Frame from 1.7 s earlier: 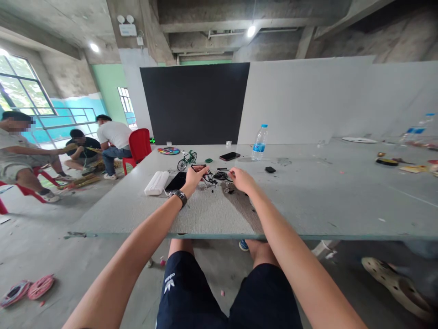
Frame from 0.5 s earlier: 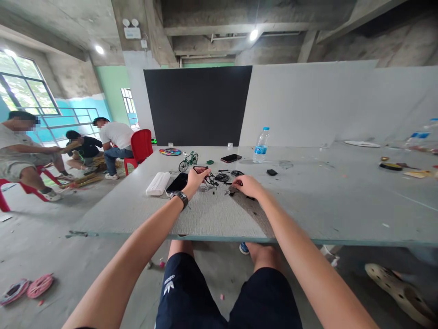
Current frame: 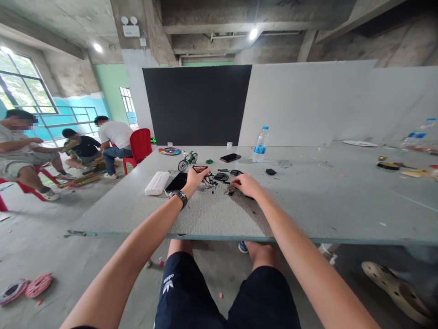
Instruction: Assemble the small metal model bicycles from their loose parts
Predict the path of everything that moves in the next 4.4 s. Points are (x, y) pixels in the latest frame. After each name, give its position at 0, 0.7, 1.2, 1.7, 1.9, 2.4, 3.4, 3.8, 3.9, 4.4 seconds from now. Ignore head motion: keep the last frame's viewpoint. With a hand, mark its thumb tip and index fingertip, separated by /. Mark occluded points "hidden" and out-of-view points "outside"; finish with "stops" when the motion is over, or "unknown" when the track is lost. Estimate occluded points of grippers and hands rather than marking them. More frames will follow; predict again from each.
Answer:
black model bicycle frame: (208, 177) (208, 177) (208, 178) (209, 178) (213, 177) (216, 177) stops
left hand: (211, 168)/(208, 171) (211, 169)/(208, 172) (211, 168)/(208, 172) (212, 170)/(209, 172) (216, 173)/(211, 178) (219, 174)/(215, 177) stops
right hand: (232, 183)/(230, 185) (233, 183)/(229, 184) (235, 183)/(231, 185) (232, 178)/(229, 180) (227, 173)/(224, 175) (222, 173)/(217, 172) stops

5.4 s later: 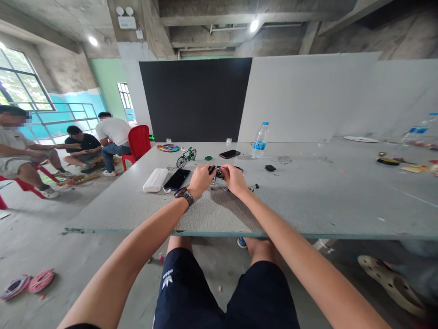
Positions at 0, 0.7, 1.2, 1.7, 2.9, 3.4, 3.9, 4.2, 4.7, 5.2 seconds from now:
black model bicycle frame: (217, 173) (218, 173) (218, 173) (211, 170) (205, 169) (206, 170) (208, 170) (209, 170) (211, 171) (216, 176)
left hand: (216, 170)/(213, 173) (216, 171)/(214, 172) (217, 173)/(214, 173) (211, 162)/(212, 169) (199, 156)/(201, 167) (200, 156)/(204, 166) (202, 157)/(205, 167) (202, 157)/(206, 167) (206, 158)/(209, 169) (217, 166)/(216, 178)
right hand: (222, 168)/(219, 170) (221, 169)/(219, 172) (220, 170)/(224, 178) (219, 172)/(222, 173) (218, 184)/(221, 182) (222, 184)/(225, 185) (224, 176)/(225, 180) (223, 175)/(226, 181) (226, 173)/(226, 172) (222, 172)/(222, 170)

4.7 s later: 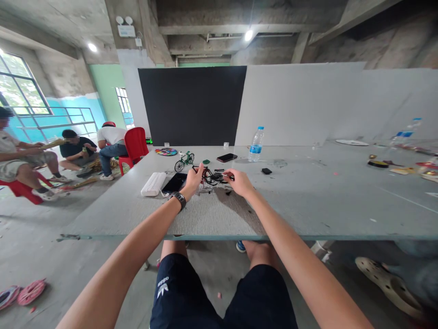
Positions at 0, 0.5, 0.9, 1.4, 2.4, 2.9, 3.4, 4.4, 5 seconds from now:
left hand: (203, 162)/(207, 172) (214, 169)/(213, 181) (216, 171)/(213, 183) (213, 168)/(212, 176) (206, 166)/(206, 172) (207, 166)/(206, 173) (207, 166)/(207, 173) (209, 167)/(209, 174) (211, 168)/(211, 173)
right hand: (223, 177)/(223, 175) (219, 175)/(219, 174) (218, 177)/(217, 175) (221, 178)/(224, 175) (222, 179)/(217, 177) (217, 180)/(214, 178) (219, 175)/(216, 176) (211, 171)/(213, 173) (210, 173)/(211, 174)

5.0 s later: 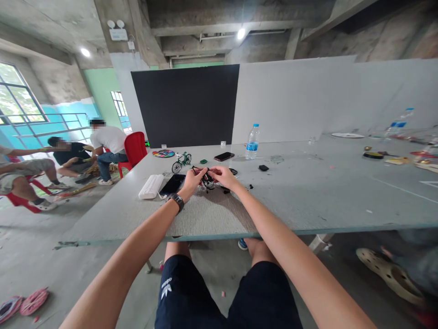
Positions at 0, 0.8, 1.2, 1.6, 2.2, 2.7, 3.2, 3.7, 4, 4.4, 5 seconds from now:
left hand: (208, 168)/(208, 172) (212, 173)/(210, 174) (204, 167)/(199, 167) (205, 167)/(200, 168) (207, 168)/(202, 170) (211, 172)/(208, 174) (213, 175)/(209, 177) (214, 177)/(211, 175) (213, 176)/(211, 176) stops

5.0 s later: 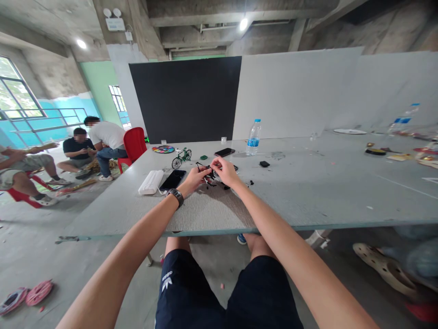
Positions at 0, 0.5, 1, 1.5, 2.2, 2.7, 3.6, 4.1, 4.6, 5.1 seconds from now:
left hand: (214, 169)/(211, 172) (211, 167)/(209, 170) (209, 165)/(207, 168) (206, 163)/(203, 166) (203, 161)/(200, 165) (202, 161)/(199, 164) (205, 162)/(202, 166) stops

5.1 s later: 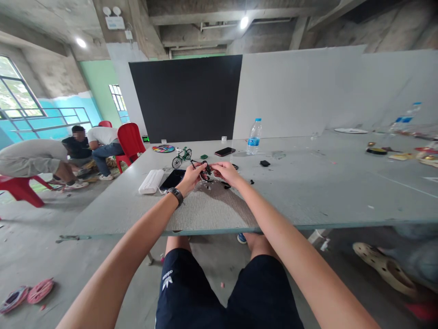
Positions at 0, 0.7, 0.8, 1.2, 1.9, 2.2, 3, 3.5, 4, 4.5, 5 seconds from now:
right hand: (211, 166)/(208, 167) (208, 170)/(209, 171) (208, 171)/(209, 172) (210, 166)/(211, 166) (213, 162)/(212, 162) (212, 164)/(211, 161) (213, 161)/(211, 160) (211, 163)/(209, 161) (211, 163)/(213, 160) (211, 164)/(212, 158) (214, 163)/(211, 164)

